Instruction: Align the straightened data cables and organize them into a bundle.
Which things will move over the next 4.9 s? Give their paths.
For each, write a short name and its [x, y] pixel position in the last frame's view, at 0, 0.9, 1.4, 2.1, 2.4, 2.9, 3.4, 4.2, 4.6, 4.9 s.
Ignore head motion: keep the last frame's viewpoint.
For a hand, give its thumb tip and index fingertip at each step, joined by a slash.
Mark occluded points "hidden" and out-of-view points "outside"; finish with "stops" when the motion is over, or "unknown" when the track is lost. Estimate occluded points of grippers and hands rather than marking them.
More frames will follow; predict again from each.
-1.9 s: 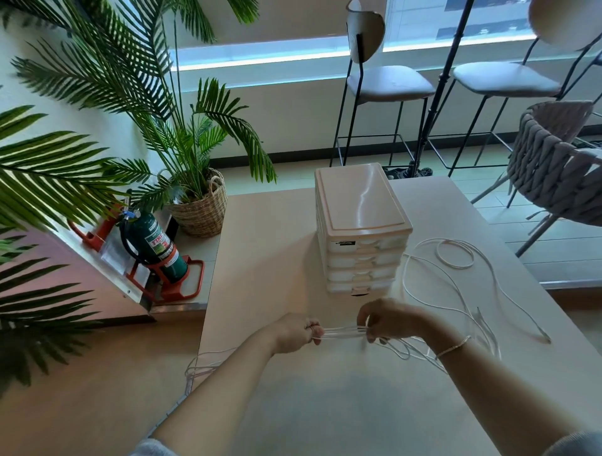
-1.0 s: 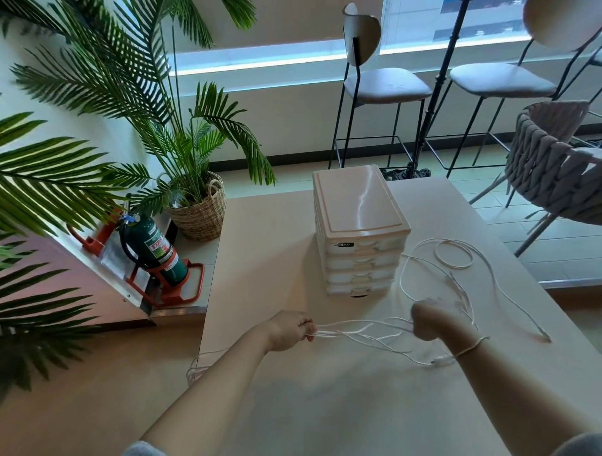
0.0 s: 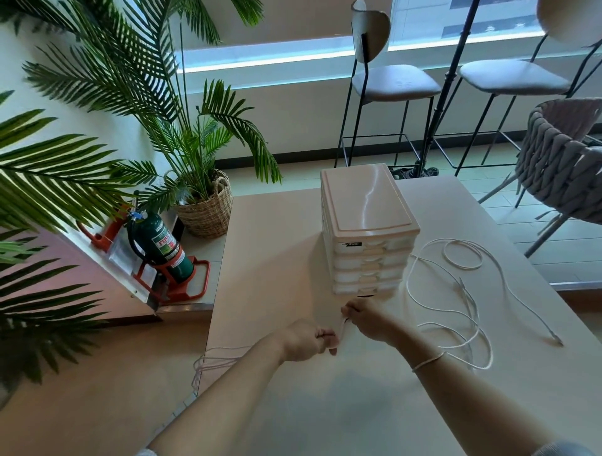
bundle of white data cables: [340, 334] [318, 334] [305, 339] [346, 322] [345, 320] [363, 325] [358, 321] [350, 326] [356, 332] [367, 322]
left hand: [334, 336]/[335, 349] [285, 342]/[288, 352] [219, 346]/[226, 343] [336, 316]/[338, 329] [336, 313]/[334, 324] [353, 327]/[353, 334] [357, 311]/[358, 327] [346, 326]/[341, 338] [343, 323]/[337, 337] [348, 318]/[343, 333]
right hand: [342, 307]/[350, 321] [354, 317]/[363, 329] [346, 324]/[346, 339] [358, 315]/[365, 337] [356, 316]/[367, 335] [374, 306]/[384, 322] [358, 306]/[365, 328] [355, 311]/[362, 326] [379, 332]/[382, 343] [452, 313]/[449, 321]

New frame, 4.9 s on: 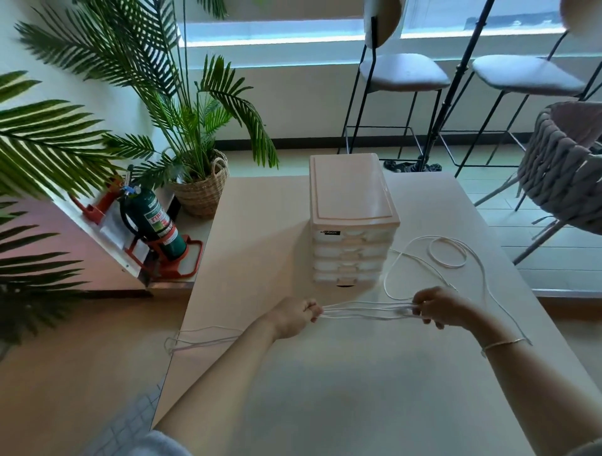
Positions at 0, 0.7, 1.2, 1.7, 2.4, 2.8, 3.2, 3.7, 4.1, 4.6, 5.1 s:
bundle of white data cables: [339, 310] [331, 311] [339, 307] [326, 307] [344, 288] [347, 291] [337, 286] [341, 294] [338, 302] [337, 297] [327, 296]
left hand: [320, 306]/[313, 319] [323, 302]/[316, 316] [332, 306]/[325, 319] [292, 314]/[291, 323] [335, 284]/[334, 281] [344, 275]/[341, 298] [329, 263]/[319, 280] [337, 281]/[329, 295] [338, 285]/[323, 304] [338, 279]/[332, 290] [325, 275]/[319, 288]
right hand: [424, 308]/[419, 316] [340, 303]/[344, 321] [345, 293]/[345, 309] [370, 288]/[374, 303] [359, 274]/[363, 290] [357, 290]/[354, 306] [350, 284]/[362, 307] [351, 294]/[352, 301] [345, 302]/[349, 309] [344, 298]/[344, 312] [336, 294]/[337, 313]

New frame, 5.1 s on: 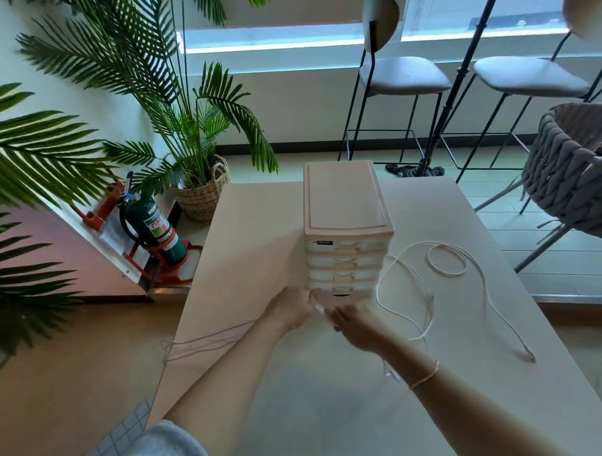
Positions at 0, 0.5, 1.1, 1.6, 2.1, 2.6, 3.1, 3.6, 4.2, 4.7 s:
bundle of white data cables: [320, 308] [331, 314] [309, 315] [340, 311] [312, 322] [304, 319] [342, 308] [322, 311] [306, 311] [343, 304]
left hand: [318, 286]/[313, 299] [324, 304]/[315, 324] [187, 333]/[187, 337] [331, 307]/[334, 303] [256, 332]/[252, 341] [166, 332]/[164, 321] [333, 316]/[334, 313] [278, 326]/[280, 335] [197, 321]/[191, 306] [325, 310]/[329, 307]
right hand: [328, 306]/[329, 326] [338, 294]/[346, 314] [376, 295]/[384, 312] [348, 295]/[356, 310] [355, 298]/[364, 314] [356, 290]/[365, 307] [355, 294]/[362, 310] [364, 292]/[372, 308] [358, 288]/[365, 305] [357, 290]/[365, 307]

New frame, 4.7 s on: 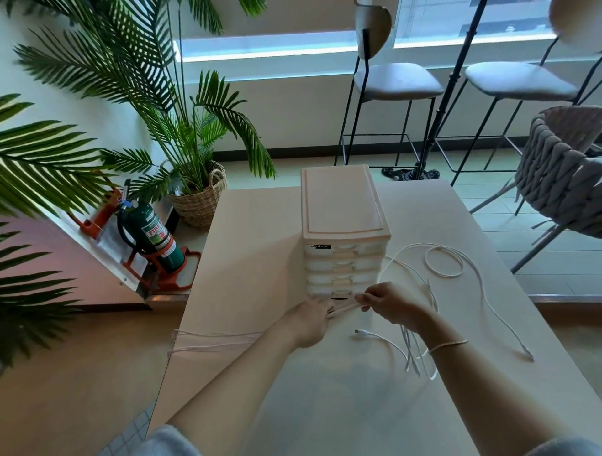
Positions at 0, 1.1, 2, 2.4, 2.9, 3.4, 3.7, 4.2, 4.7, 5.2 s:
bundle of white data cables: [341, 307] [343, 305] [341, 299] [326, 296] [339, 302] [341, 302] [330, 302] [313, 304] [299, 305] [336, 305]
left hand: [324, 314]/[328, 311] [338, 300]/[339, 310] [335, 286]/[336, 304] [324, 276]/[316, 290] [333, 295]/[331, 305] [339, 301]/[341, 307] [323, 302]/[320, 310] [232, 319]/[238, 310] [153, 329]/[141, 307] [328, 299]/[330, 295]
right hand: [355, 293]/[364, 310] [348, 293]/[357, 309] [345, 285]/[351, 313] [331, 298]/[338, 316] [347, 295]/[351, 309] [344, 290]/[345, 305] [344, 294]/[346, 306] [368, 283]/[372, 301] [357, 287]/[364, 304] [350, 293]/[356, 308]

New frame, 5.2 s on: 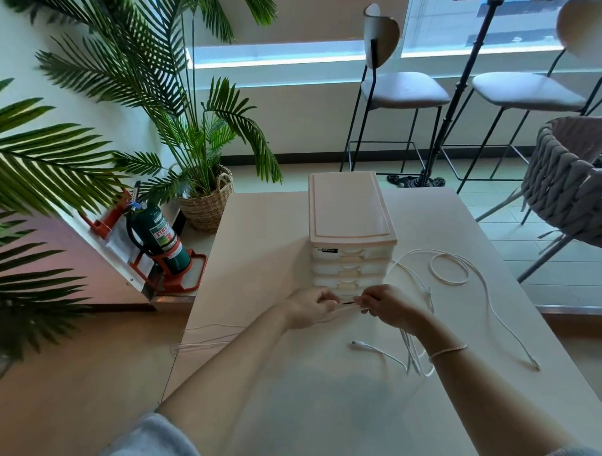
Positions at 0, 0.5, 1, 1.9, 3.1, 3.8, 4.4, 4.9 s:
bundle of white data cables: [342, 308] [335, 308] [310, 311] [360, 304] [349, 305] [338, 307] [337, 305] [348, 300]
left hand: [334, 302]/[336, 298] [318, 322]/[318, 334] [203, 330]/[211, 332] [361, 300]/[361, 313] [347, 301]/[346, 310] [331, 299]/[329, 310] [337, 299]/[335, 308] [340, 297]/[343, 309]
right hand: [356, 296]/[362, 311] [361, 293]/[367, 306] [364, 287]/[369, 300] [360, 296]/[369, 309] [360, 310]/[359, 315] [415, 325]/[409, 331] [342, 298]/[334, 310] [357, 287]/[358, 305]

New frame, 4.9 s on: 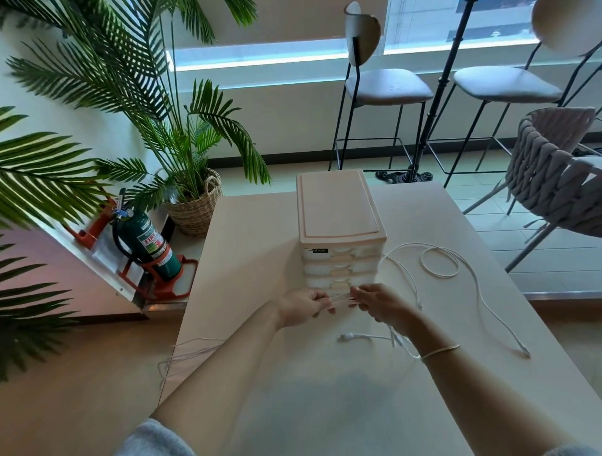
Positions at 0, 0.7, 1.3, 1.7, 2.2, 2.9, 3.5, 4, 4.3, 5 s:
bundle of white data cables: [340, 300] [350, 319] [312, 323] [343, 316] [351, 314] [352, 317] [349, 319] [346, 320] [342, 312] [349, 316]
left hand: [332, 297]/[335, 309] [344, 321]/[339, 332] [221, 348]/[220, 350] [348, 312]/[351, 324] [347, 311]/[340, 325] [345, 309]/[338, 323] [342, 314]/[335, 326] [340, 313]/[332, 326] [334, 304]/[327, 316] [346, 318]/[336, 329]
right hand: [348, 286]/[350, 304] [351, 292]/[358, 311] [369, 298]/[373, 315] [346, 302]/[345, 318] [358, 308]/[362, 316] [367, 319]/[366, 327] [356, 315]/[372, 327] [357, 326]/[360, 338] [358, 317]/[360, 340] [352, 295]/[351, 314]

